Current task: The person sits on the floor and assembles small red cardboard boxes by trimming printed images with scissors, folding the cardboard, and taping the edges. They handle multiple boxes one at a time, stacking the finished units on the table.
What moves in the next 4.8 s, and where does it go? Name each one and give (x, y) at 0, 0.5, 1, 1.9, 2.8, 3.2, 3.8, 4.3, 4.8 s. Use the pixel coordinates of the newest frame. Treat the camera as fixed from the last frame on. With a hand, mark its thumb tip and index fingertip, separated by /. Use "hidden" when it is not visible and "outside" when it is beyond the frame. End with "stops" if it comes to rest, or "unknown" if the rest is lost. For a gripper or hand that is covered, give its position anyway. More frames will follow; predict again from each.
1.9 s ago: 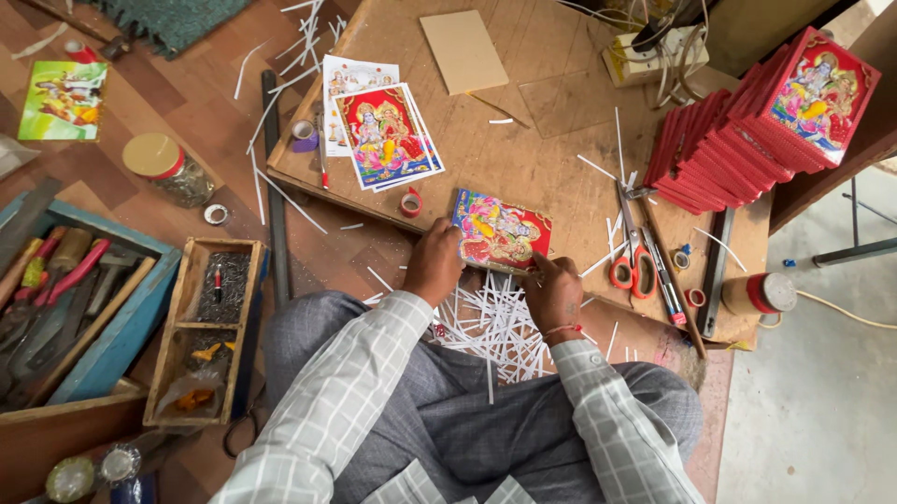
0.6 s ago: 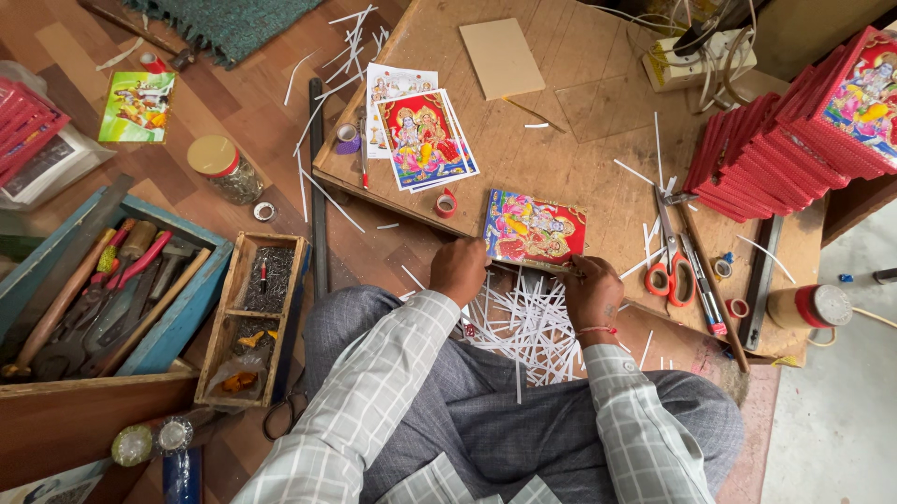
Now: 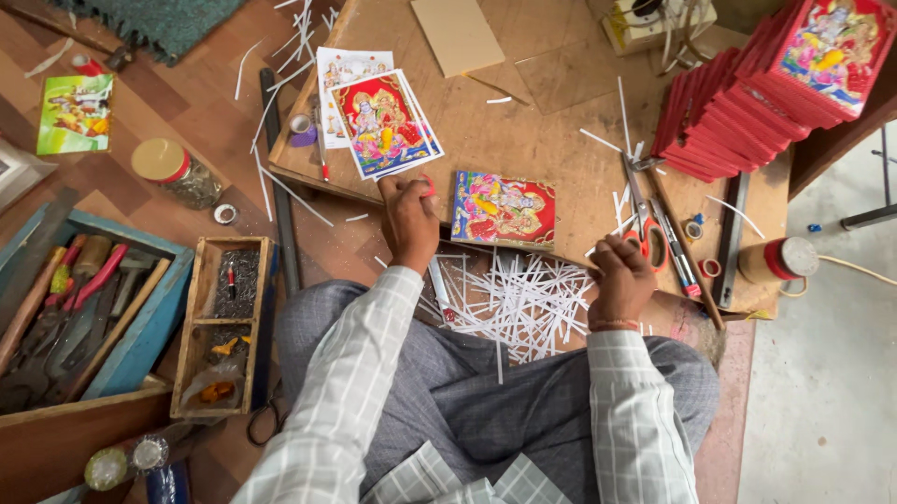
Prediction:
small roll of red tape: (425, 188) (498, 272) (502, 271) hidden hidden hidden hidden hidden hidden
left hand: (430, 197)/(428, 187) (493, 279)/(498, 274) (493, 282)/(493, 279) (455, 250)/(426, 258) (457, 241)/(447, 236) (458, 243)/(445, 235) (457, 240)/(448, 234) (456, 240)/(449, 238) (456, 239)/(450, 243)
right hand: (601, 249)/(604, 239) (536, 265)/(514, 264) (525, 271)/(519, 271) (546, 257)/(545, 260) (553, 249)/(552, 256) (553, 249)/(555, 256) (552, 248)/(552, 256) (551, 249)/(553, 257) (552, 247)/(556, 243)

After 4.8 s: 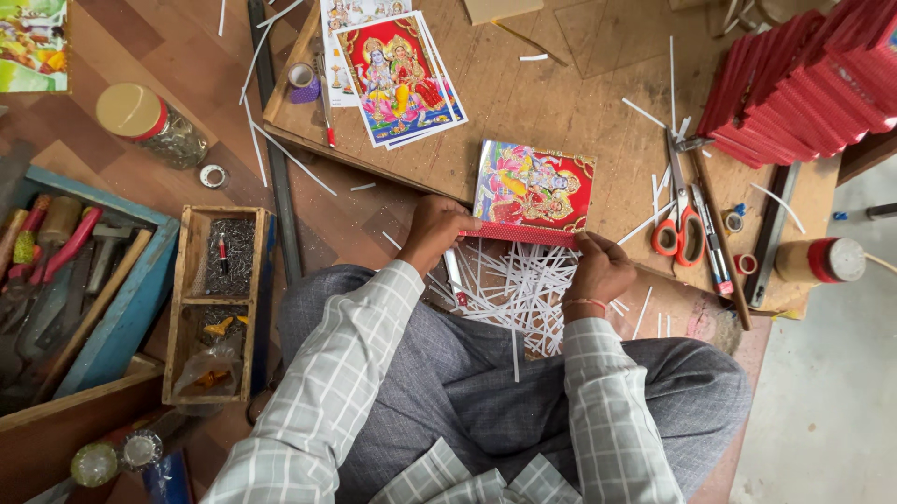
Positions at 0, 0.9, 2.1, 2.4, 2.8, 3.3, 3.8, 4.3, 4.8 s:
deity picture panel with red-taped edges: (534, 188) (531, 189) (549, 180) (549, 189) (563, 194) (567, 196) (544, 186) (561, 203) (575, 193)
left hand: (478, 222)/(471, 226) (478, 223)/(471, 229) (513, 178)/(486, 141) (529, 167)/(521, 147) (528, 154)/(525, 158) (530, 149)/(524, 157) (532, 145)/(523, 162) (546, 198)/(561, 174) (587, 200)/(618, 188)
right hand: (584, 235)/(588, 231) (554, 271)/(569, 225) (594, 200)/(599, 191) (587, 203)/(587, 191) (620, 208)/(620, 207) (632, 195)/(628, 194) (563, 191)/(564, 172) (559, 191)/(561, 178) (658, 207)/(659, 197)

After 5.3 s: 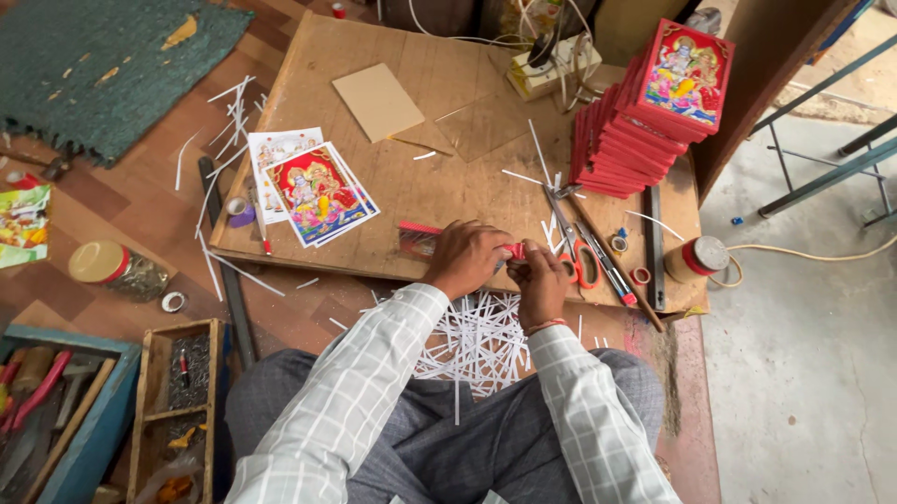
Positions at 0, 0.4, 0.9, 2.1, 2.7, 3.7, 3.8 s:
small roll of red tape: (516, 252) (528, 251) (531, 253) (463, 320) (458, 323) hidden hidden
left hand: (507, 249)/(509, 242) (506, 250)/(506, 249) (403, 234)/(405, 225) (422, 284)/(427, 287) (453, 346)/(456, 334) (408, 305)/(400, 302) (409, 305)/(400, 302)
right hand: (535, 246)/(525, 244) (518, 246)/(524, 240) (515, 245)/(534, 227) (473, 286)/(464, 287) (474, 283)/(465, 286) (481, 317)/(483, 296) (475, 320)/(479, 305)

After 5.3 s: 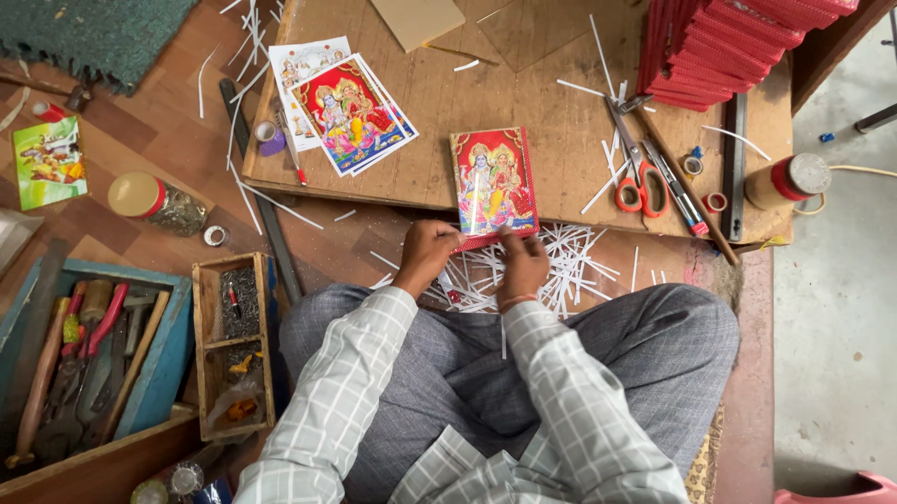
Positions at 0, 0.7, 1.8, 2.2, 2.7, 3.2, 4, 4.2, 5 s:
deity picture panel with red-taped edges: (493, 185) (511, 172) (495, 175) (478, 174) (501, 169) (490, 166) (490, 191) stops
small roll of red tape: hidden (497, 245) (558, 185) hidden hidden hidden (516, 253) hidden hidden
left hand: (464, 236)/(459, 238) (476, 230)/(468, 222) (470, 141)/(473, 150) (474, 131)/(471, 143) (484, 156)/(493, 138) (473, 151)/(464, 142) (500, 278)/(506, 260) (515, 275)/(516, 265) (438, 236)/(422, 236)
right hand: (508, 229)/(512, 230) (510, 223)/(513, 215) (544, 153)/(544, 155) (513, 172)/(506, 159) (515, 151)/(511, 139) (536, 160)/(534, 146) (529, 212)/(522, 210) (534, 211)/(528, 214) (533, 213)/(531, 217)

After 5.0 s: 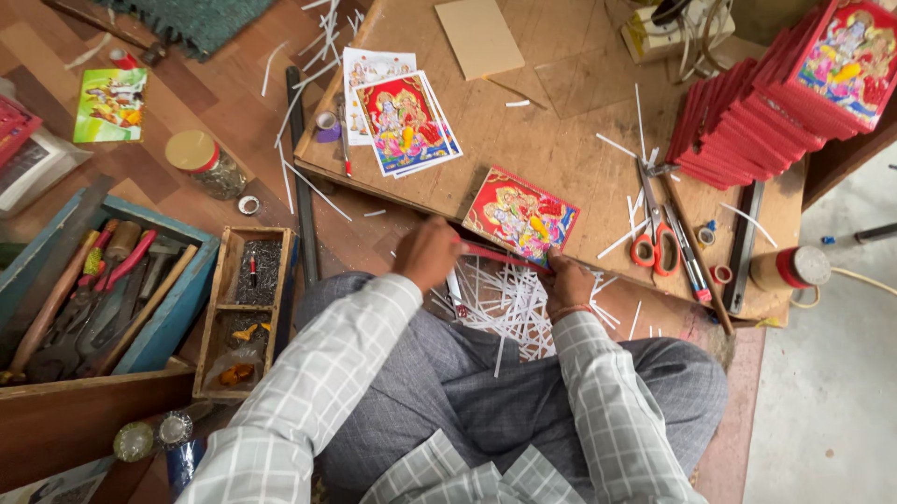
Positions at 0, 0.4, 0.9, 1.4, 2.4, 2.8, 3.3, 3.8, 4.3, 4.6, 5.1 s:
deity picture panel with red-taped edges: (521, 217) (519, 216) (522, 219) (522, 219) (522, 219) (523, 217) (526, 221) (526, 221) (513, 194) (511, 201) (504, 203)
left hand: (465, 248)/(449, 245) (461, 235)/(450, 221) (464, 238)/(457, 226) (467, 231)/(458, 230) (466, 229)/(458, 230) (468, 236)/(464, 235) (469, 236)/(469, 238) (475, 244)/(477, 249) (475, 214)/(465, 200) (531, 203)/(531, 185) (539, 194)/(528, 197)
right hand: (553, 247)/(550, 251) (565, 246)/(559, 251) (547, 272)/(555, 264) (550, 270)/(554, 267) (551, 268)/(557, 265) (567, 259)/(572, 257) (485, 232)/(490, 241) (489, 238)/(490, 237) (559, 220)/(560, 208) (551, 217)/(551, 210) (552, 204)/(556, 211)

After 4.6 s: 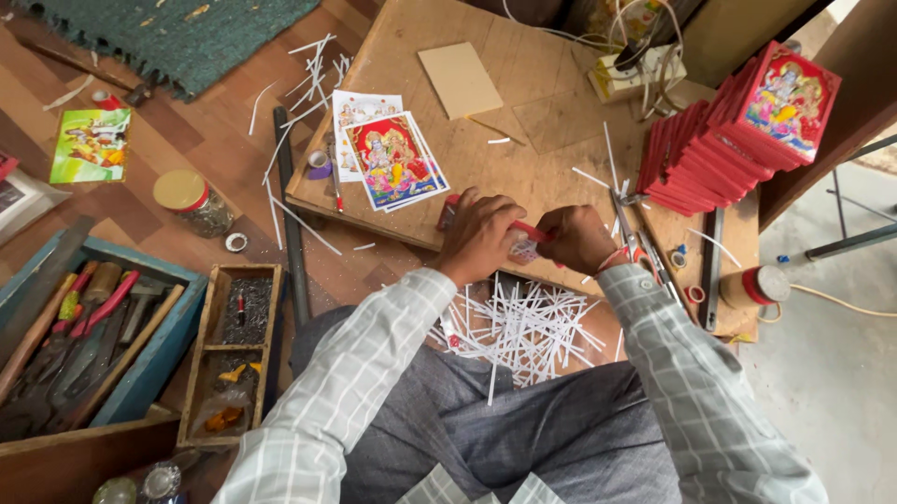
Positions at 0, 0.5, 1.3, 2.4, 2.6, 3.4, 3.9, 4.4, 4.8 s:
deity picture panel with red-taped edges: (502, 232) (495, 234) (491, 237) (481, 233) (471, 233) (491, 234) stops
small roll of red tape: hidden hidden (553, 260) (560, 249) (560, 249) (550, 248) (559, 248) (550, 271) (542, 288)
left hand: (522, 234)/(521, 217) (528, 225)/(518, 228) (456, 205)/(455, 211) (470, 219)/(475, 213) (455, 218)/(458, 210) (554, 247)/(553, 238) (555, 249)/(554, 239) (528, 243)/(520, 238) (449, 216)/(444, 208)
right hand: (539, 247)/(539, 240) (540, 235)/(544, 240) (542, 230)/(543, 237) (489, 228)/(489, 218) (492, 229)/(490, 220) (567, 241)/(558, 239) (572, 236)/(568, 232) (556, 236)/(574, 218) (545, 232)/(545, 223)

